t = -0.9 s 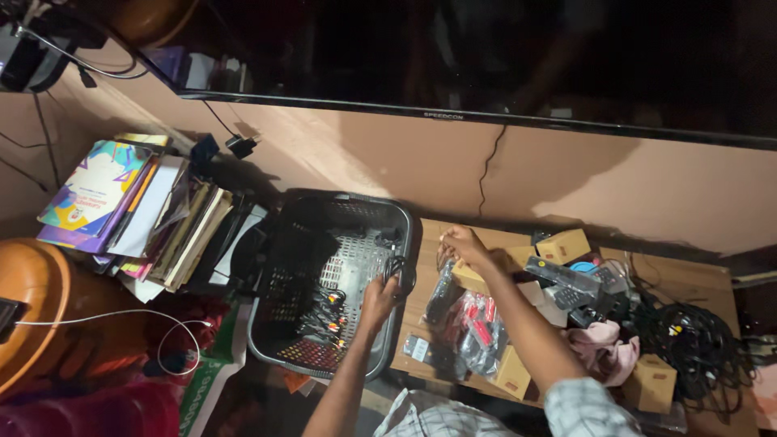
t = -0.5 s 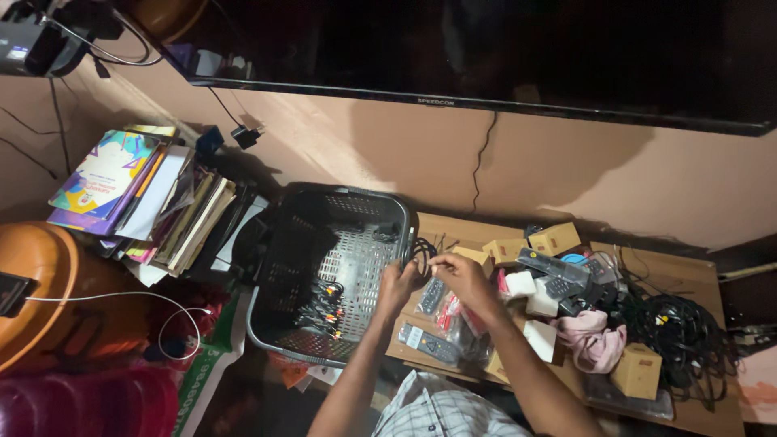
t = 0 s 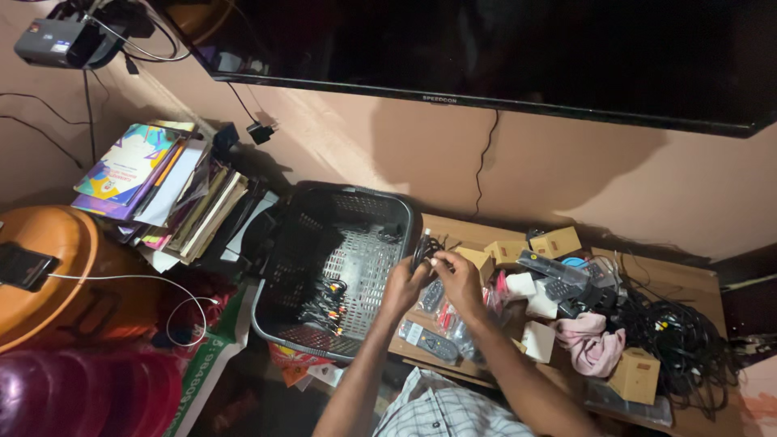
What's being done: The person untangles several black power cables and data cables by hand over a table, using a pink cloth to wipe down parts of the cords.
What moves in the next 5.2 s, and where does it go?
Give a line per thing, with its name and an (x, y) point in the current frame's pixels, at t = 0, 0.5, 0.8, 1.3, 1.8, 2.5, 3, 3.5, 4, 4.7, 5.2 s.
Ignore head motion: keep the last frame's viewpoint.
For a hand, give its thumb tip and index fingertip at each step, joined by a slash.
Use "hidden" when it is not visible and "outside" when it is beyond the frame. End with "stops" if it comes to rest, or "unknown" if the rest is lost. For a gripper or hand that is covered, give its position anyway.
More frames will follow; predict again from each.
coiled black cable: (424, 252) (427, 254) (424, 254) (429, 255) (429, 255) (432, 280) (432, 282) (437, 292) (424, 293) (373, 314) (363, 313)
left hand: (426, 261)/(428, 269) (427, 269)/(425, 252) (422, 266)/(421, 262) (431, 266)/(425, 246) (428, 264)/(421, 258) (431, 272)/(420, 258) (433, 271)/(422, 261) (444, 280)/(437, 270) (427, 275)/(420, 260) (374, 300)/(367, 288) (365, 304)/(358, 292)
right hand: (437, 263)/(437, 257) (434, 264)/(433, 257) (433, 269)/(429, 261) (437, 268)/(440, 260) (440, 278)/(432, 260) (439, 272)/(426, 257) (432, 273)/(428, 255) (445, 280)/(447, 268) (427, 273)/(429, 263) (368, 298)/(364, 287) (362, 297)/(358, 289)

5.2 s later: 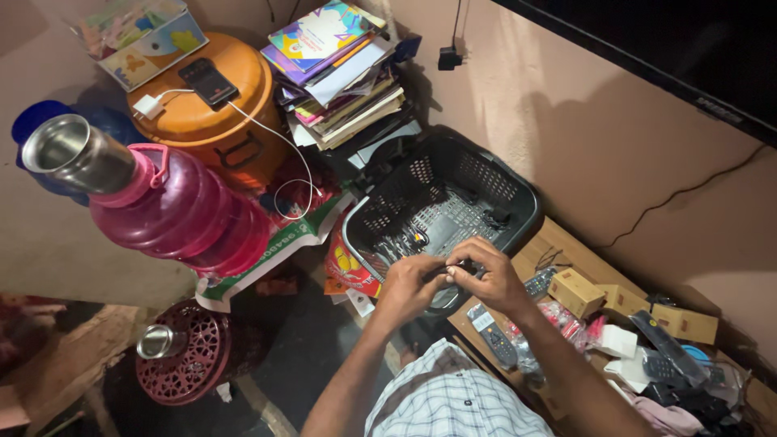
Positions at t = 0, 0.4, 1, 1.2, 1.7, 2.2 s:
coiled black cable: (444, 285) (435, 283) (414, 268) (410, 265) (377, 232) (366, 235)
left hand: (451, 279)/(448, 264) (439, 273)/(439, 255) (422, 262)/(419, 246) (419, 260)/(415, 242) (402, 246)/(395, 223) (383, 245)/(378, 225)
right hand: (453, 272)/(453, 262) (442, 275)/(441, 258) (427, 268)/(426, 256) (421, 261)/(422, 253) (411, 248)/(414, 245) (404, 250)/(408, 234)

